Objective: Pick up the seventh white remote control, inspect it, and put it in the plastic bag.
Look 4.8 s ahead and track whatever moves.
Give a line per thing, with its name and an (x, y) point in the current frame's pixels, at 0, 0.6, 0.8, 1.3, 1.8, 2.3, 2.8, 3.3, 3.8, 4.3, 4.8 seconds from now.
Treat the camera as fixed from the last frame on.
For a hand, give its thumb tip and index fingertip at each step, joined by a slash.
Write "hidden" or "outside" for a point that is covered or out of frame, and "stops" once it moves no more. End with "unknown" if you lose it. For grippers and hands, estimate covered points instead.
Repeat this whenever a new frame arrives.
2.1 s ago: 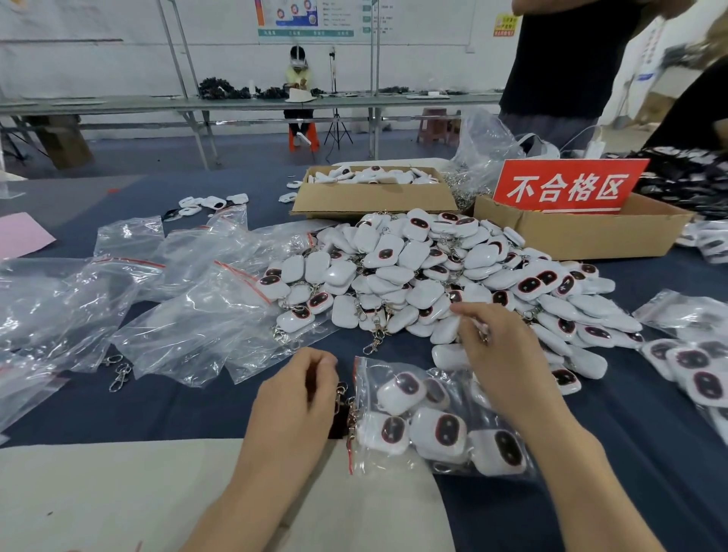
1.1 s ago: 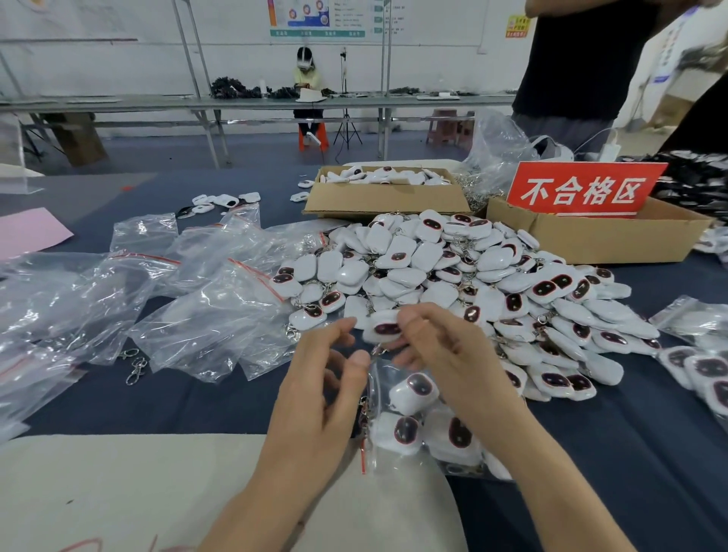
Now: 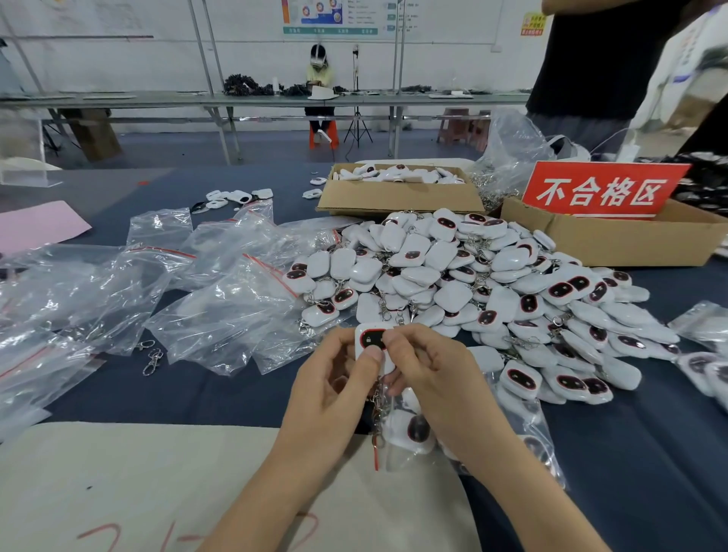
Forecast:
white remote control keyfob: (373, 347) (373, 345) (372, 343) (378, 336) (374, 346) (374, 351) (348, 350) (402, 385) (427, 405) (444, 394) (444, 394)
white remote control keyfob: (485, 359) (485, 359) (485, 359) (485, 359) (485, 359) (485, 359) (485, 359) (485, 359) (484, 358) (484, 358) (481, 320)
left hand: (378, 349)/(385, 341) (378, 354)/(386, 333) (376, 352)/(385, 328) (378, 349)/(383, 324) (375, 351)/(378, 337) (373, 346)/(381, 338) (337, 357)/(352, 352) (382, 386)/(408, 366) (413, 397)/(435, 336) (343, 349)/(366, 337) (351, 344)/(367, 328)
right hand: (385, 335)/(374, 348) (386, 335)/(372, 346) (379, 341)/(368, 340) (387, 338)/(376, 332) (384, 343)/(381, 344) (386, 339)/(382, 319) (454, 303)/(440, 287) (408, 360)/(392, 344) (414, 345)/(398, 330) (469, 346)/(492, 327) (456, 315)/(460, 306)

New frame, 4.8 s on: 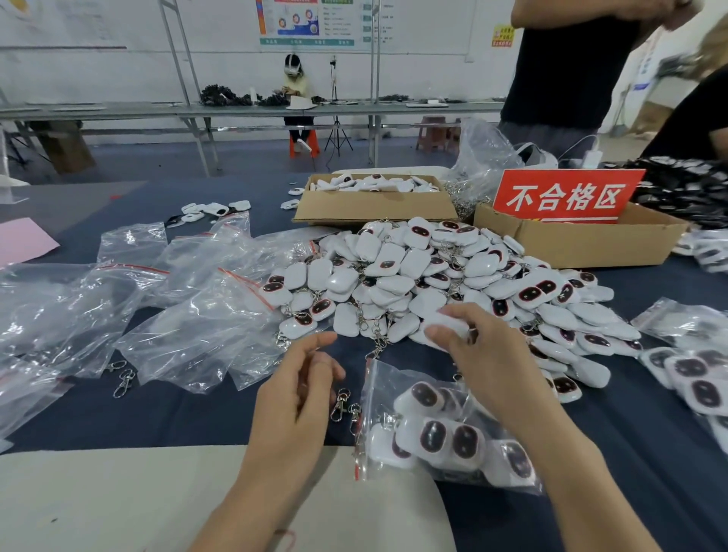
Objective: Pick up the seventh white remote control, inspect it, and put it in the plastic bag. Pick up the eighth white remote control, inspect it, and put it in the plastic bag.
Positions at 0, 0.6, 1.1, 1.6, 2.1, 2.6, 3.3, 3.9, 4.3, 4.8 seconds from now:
white remote control keyfob: (446, 328) (343, 352) (341, 356) (347, 353) (347, 351) (343, 347) (315, 331) (386, 402) (399, 396) (403, 400)
clear zip bag of remote controls: (446, 429) (446, 429) (446, 429) (446, 429) (446, 429) (446, 429) (446, 429) (426, 429) (430, 428) (436, 431)
left hand: (324, 355)/(340, 339) (343, 351)/(344, 340) (341, 353)/(345, 338) (356, 362)/(353, 330) (358, 358)/(351, 330) (325, 356)/(334, 342) (329, 344)/(326, 326) (363, 388)/(364, 377) (347, 406)/(393, 400) (322, 404)/(369, 409)
right hand: (427, 323)/(431, 314) (374, 324)/(356, 332) (351, 346)/(343, 333) (360, 342)/(352, 333) (364, 345)/(355, 328) (347, 361)/(350, 330) (352, 342)/(361, 291) (384, 362)/(378, 373) (385, 352)/(374, 365) (454, 348)/(461, 325)

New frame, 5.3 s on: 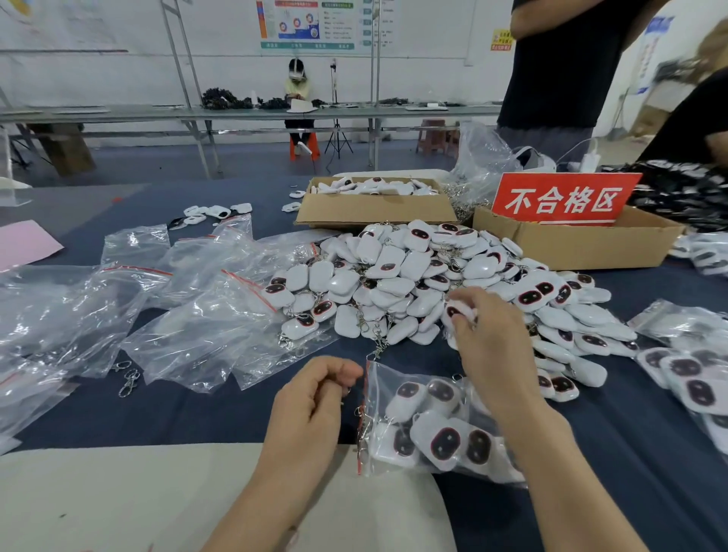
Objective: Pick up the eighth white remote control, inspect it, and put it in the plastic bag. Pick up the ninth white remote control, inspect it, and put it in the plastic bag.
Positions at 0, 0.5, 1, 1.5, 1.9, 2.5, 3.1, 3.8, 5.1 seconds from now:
white remote control keyfob: (460, 314) (361, 363) (360, 368) (367, 366) (363, 366) (372, 361) (343, 368) (403, 418) (396, 438)
left hand: (330, 384)/(362, 378) (357, 364)/(367, 360) (355, 363)/(366, 356) (367, 375)/(371, 351) (366, 379)/(364, 349) (350, 374)/(363, 360) (353, 366)/(347, 347) (379, 400)/(389, 417) (327, 367)/(346, 363)
right hand: (459, 311)/(451, 286) (369, 363)/(369, 322) (374, 362)/(366, 344) (378, 356)/(369, 343) (378, 359)/(368, 346) (372, 376)/(370, 361) (376, 363)/(371, 334) (400, 369)/(385, 374) (493, 330)/(493, 319)

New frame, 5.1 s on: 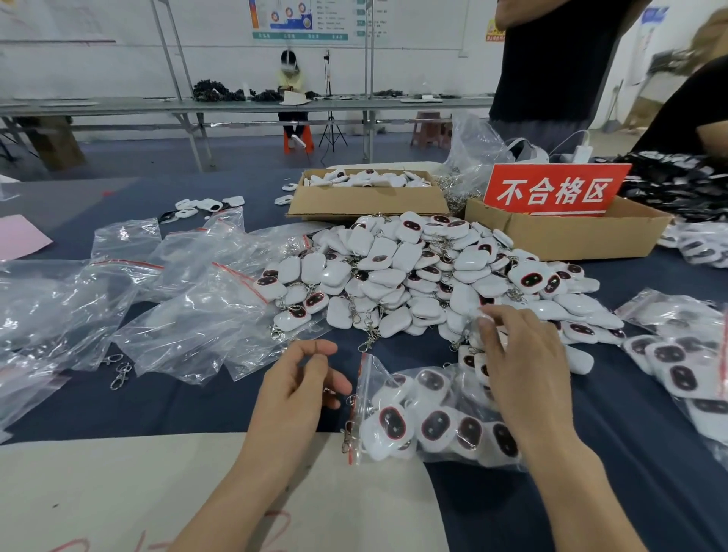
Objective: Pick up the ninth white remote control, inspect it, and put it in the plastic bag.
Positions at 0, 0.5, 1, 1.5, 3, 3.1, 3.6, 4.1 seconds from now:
white remote control keyfob: (486, 330) (368, 343) (354, 347) (354, 355) (356, 352) (356, 352) (362, 347) (315, 353)
left hand: (319, 357)/(337, 352) (352, 349)/(372, 347) (358, 346)/(356, 325) (349, 355)/(360, 334) (360, 367)/(360, 328) (359, 365)/(360, 325) (343, 358)/(355, 340) (330, 360)/(317, 348)
right hand: (482, 319)/(483, 308) (391, 336)/(373, 323) (366, 348)/(371, 328) (367, 350)/(362, 339) (368, 348)/(363, 338) (369, 348)/(364, 337) (366, 366)/(362, 339) (363, 364)/(352, 331)

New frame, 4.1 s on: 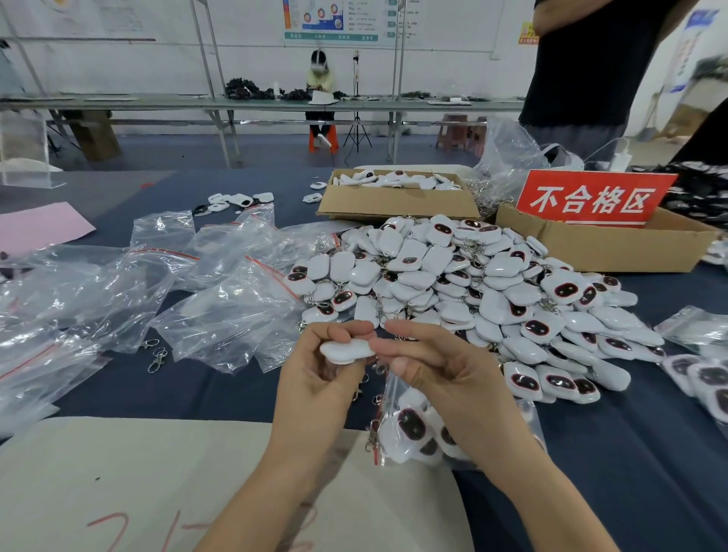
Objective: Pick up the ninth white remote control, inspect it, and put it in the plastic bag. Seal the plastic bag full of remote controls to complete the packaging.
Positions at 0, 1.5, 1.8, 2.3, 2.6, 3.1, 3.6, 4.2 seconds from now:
clear zip bag of remote controls: (449, 421) (507, 352) (460, 447) (403, 471) (411, 494) (423, 498) (436, 488) (645, 446)
left hand: (362, 359)/(351, 346) (406, 254)/(458, 188) (397, 407)/(403, 415) (326, 356)/(344, 387) (418, 392)/(406, 346) (460, 384)/(433, 379) (403, 401)/(336, 410) (558, 344)/(496, 365)
right hand: (396, 365)/(388, 332) (528, 247)/(497, 264) (497, 326)/(478, 336) (486, 342)/(449, 353) (447, 363)/(428, 369) (454, 365)/(450, 383) (497, 365)/(486, 366) (688, 316)/(653, 330)

